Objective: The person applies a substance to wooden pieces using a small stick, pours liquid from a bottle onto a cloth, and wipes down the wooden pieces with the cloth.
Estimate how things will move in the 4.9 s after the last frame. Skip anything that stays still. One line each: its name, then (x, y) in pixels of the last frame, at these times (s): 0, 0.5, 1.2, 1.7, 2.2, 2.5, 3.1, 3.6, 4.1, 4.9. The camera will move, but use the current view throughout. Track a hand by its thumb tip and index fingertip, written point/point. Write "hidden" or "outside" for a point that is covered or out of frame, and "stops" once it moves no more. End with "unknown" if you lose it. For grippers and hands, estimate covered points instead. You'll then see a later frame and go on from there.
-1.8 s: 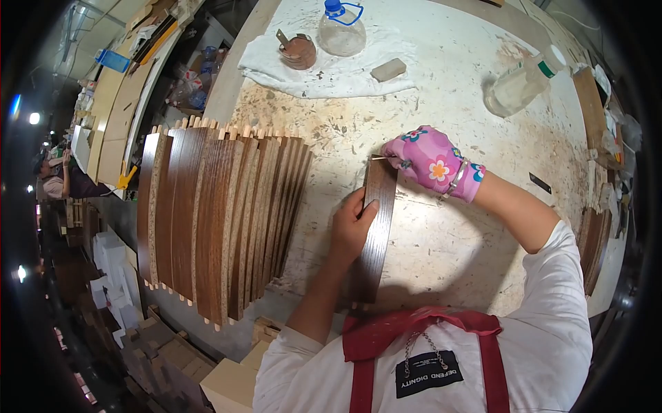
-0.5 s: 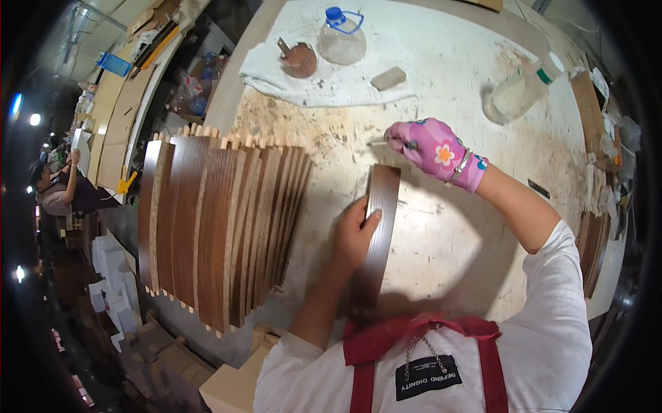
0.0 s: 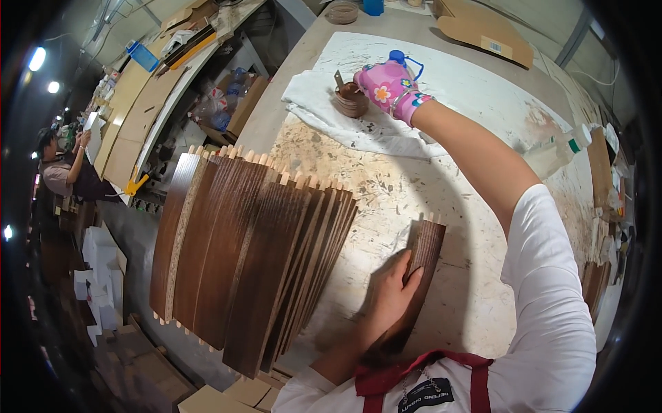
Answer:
small thin stick: (357, 89) (366, 93) (412, 116) (429, 221) (426, 224) (427, 224) (431, 216) (426, 224) (429, 220) (385, 132)
right hand: (368, 87)/(366, 86) (376, 88)/(375, 87) (418, 117)/(414, 120) (442, 222)/(439, 220) (439, 225)/(435, 222) (439, 227)/(435, 223) (444, 218)/(440, 216) (439, 225)/(438, 224) (441, 223)/(439, 221) (387, 133)/(389, 135)

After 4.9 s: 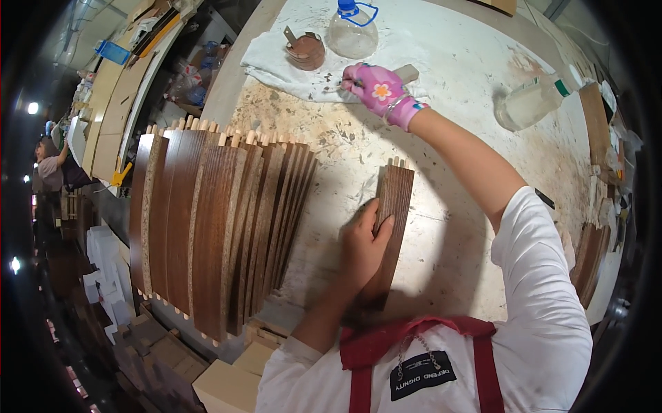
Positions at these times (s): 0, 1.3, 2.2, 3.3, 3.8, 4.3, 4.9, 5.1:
brown wooden slat with dowels: (389, 235) (461, 309) (470, 338) (445, 308) (411, 327) (177, 213) (177, 196) hidden
stained beige cloth: (567, 246) (577, 297) (565, 337) (529, 306) (515, 283) (515, 273) (525, 294) (536, 304)
left hand: (388, 219)/(375, 202) (485, 297)/(483, 274) (496, 321)/(493, 302) (448, 280)/(481, 266) (403, 327)/(391, 293) (195, 213)/(153, 174) (183, 195)/(153, 168) (164, 199)/(143, 175)
right hand: (347, 83)/(351, 85) (566, 270)/(571, 255) (529, 295)/(533, 282) (526, 268)/(526, 255) (522, 257)/(522, 242) (524, 256)/(525, 241) (546, 274)/(537, 261) (529, 291)/(540, 277)

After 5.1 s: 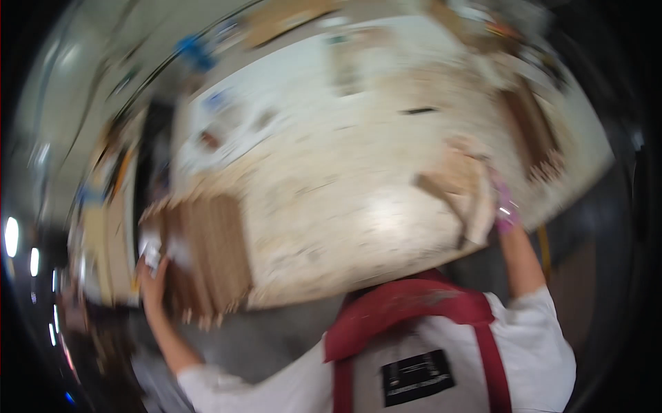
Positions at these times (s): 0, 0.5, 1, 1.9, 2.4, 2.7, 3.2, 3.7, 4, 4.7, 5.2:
stained beige cloth: (463, 186) (516, 206) (523, 225) (530, 219) (520, 230) (510, 216) (494, 214) (507, 190) (460, 158) (488, 130) (493, 118)
bunch of brown wooden slats: (525, 132) (525, 132) (512, 137) (512, 151) (517, 149) (514, 152) (482, 175) (452, 181) (447, 158) (456, 180) (455, 178)
brown wooden slat with dowels: hidden hidden hidden (509, 128) (514, 133) (509, 143) (464, 164) (446, 168) (456, 124) (447, 168) (448, 165)
left hand: (164, 261)/(147, 252) (457, 154)/(457, 160) (492, 87)/(481, 73) (485, 113)/(471, 110) (530, 134)/(509, 126) (522, 147)/(508, 135) (475, 161)/(447, 162) (409, 166)/(390, 153) (432, 220)/(405, 193) (429, 224)/(408, 198) (429, 222)/(402, 192)
right hand: (476, 187)/(477, 169) (533, 198)/(518, 189) (526, 225)/(522, 221) (533, 209)/(533, 199) (522, 225)/(513, 213) (514, 201)/(506, 196) (491, 183)/(485, 183) (514, 162)/(503, 157) (440, 208)/(434, 188) (474, 111)/(469, 104) (487, 96)/(483, 93)

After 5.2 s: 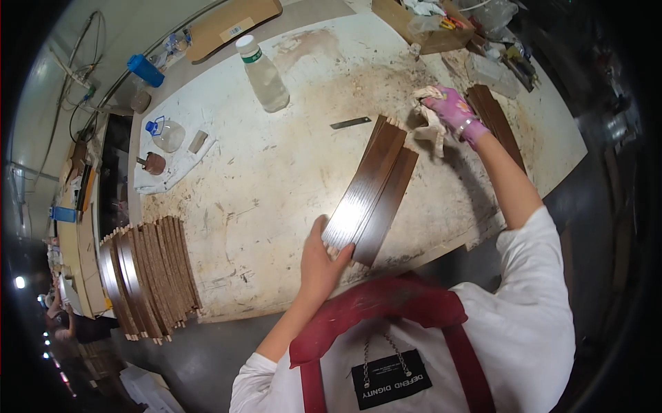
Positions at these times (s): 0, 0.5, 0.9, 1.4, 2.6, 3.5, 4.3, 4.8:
stained beige cloth: (429, 122) (371, 168) (390, 137) (432, 127) (358, 167) (387, 158) (362, 197) (408, 173)
brown wooden slat with dowels: (365, 186) (366, 189) (360, 195) (369, 184) (344, 216) (351, 207) (356, 214) (359, 207)
left hand: (349, 246)/(318, 216) (361, 231)/(341, 194) (361, 230)/(342, 195) (362, 228)/(342, 193) (324, 222)/(350, 217) (326, 226)/(357, 223) (332, 224)/(354, 220) (347, 217)/(354, 216)
right hand: (422, 98)/(419, 94) (371, 209)/(361, 196) (380, 164)/(378, 157) (423, 122)/(424, 117) (364, 208)/(354, 194) (384, 166)/(378, 151) (365, 231)/(360, 222) (406, 152)/(402, 141)

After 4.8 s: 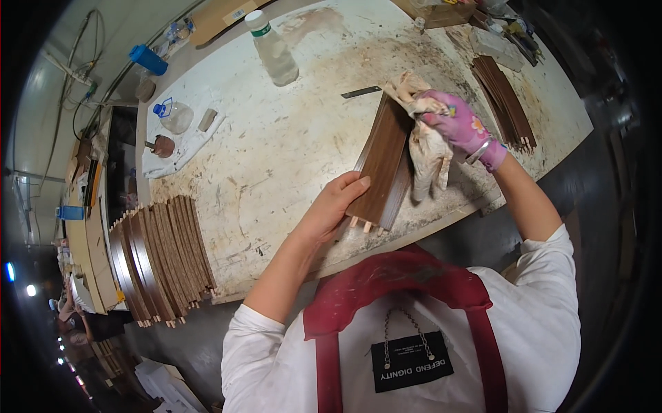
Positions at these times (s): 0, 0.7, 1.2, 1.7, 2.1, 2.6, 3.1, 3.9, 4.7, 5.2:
stained beige cloth: (424, 134) (453, 181) (486, 155) (475, 143) (428, 83) (365, 91) (347, 132) (323, 148) (411, 55) (476, 97)
clear bottle with green label and white cap: (273, 51) (273, 51) (273, 51) (273, 51) (273, 51) (312, 79) (239, 81) (225, 92) (265, 48) (269, 59)
brown wooden slat with dowels: (381, 160) (387, 137) (387, 137) (387, 137) (387, 137) (387, 137) (387, 137) (387, 137) (387, 137) (376, 150)
left hand: (366, 176)/(373, 178) (439, 126)/(434, 122) (488, 217)/(503, 199) (442, 141)/(452, 118) (272, 71)/(242, 64) (299, 99)/(296, 71) (235, 87)/(259, 61) (220, 97)/(238, 78) (283, 62)/(267, 52) (368, 220)/(338, 169)
right hand: (421, 113)/(417, 104) (486, 141)/(470, 127) (509, 150)/(494, 132) (488, 153)/(479, 138) (454, 58)/(429, 57) (374, 68)/(365, 62) (360, 104)/(341, 106) (329, 111)/(316, 119) (440, 44)/(432, 27) (478, 85)/(472, 85)

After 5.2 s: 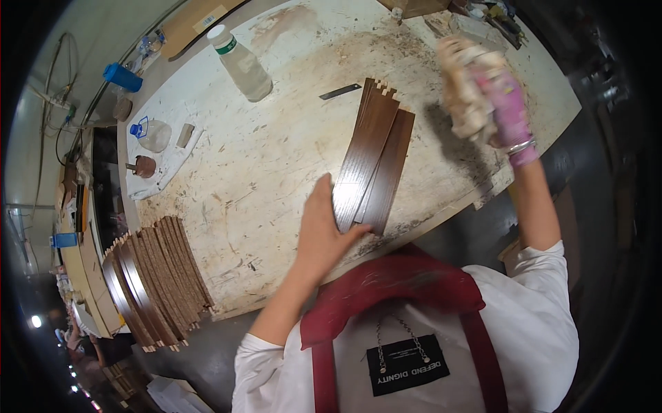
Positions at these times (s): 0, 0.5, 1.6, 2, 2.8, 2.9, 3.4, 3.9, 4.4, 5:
stained beige cloth: (468, 88) (374, 156) (428, 95) (416, 112) (369, 72) (393, 71) (355, 153) (340, 171) (375, 158) (354, 182)
bunch of brown wooden slats: (379, 163) (379, 167) (382, 161) (380, 168) (380, 168) (380, 168) (380, 168) (380, 168) (380, 168) (384, 132)
brown wooden slat with dowels: (364, 159) (372, 159) (366, 164) (370, 145) (333, 174) (310, 172) (184, 232) (125, 313) (122, 309) hidden
left hand: (361, 224)/(324, 175) (360, 208)/(340, 177) (365, 228)/(335, 208) (355, 199)/(330, 169) (297, 200)/(341, 197) (286, 203)/(335, 197) (208, 265)/(212, 241) (150, 315)/(135, 310) (149, 312)/(135, 310) (365, 212)/(338, 193)
right hand: (470, 76)/(462, 75) (411, 117)/(374, 129) (410, 83)/(411, 74) (411, 101)/(415, 94) (362, 62)/(355, 60) (390, 49)/(392, 31) (369, 148)/(352, 113) (348, 162)/(335, 143) (389, 140)/(377, 118) (372, 185)/(360, 156)

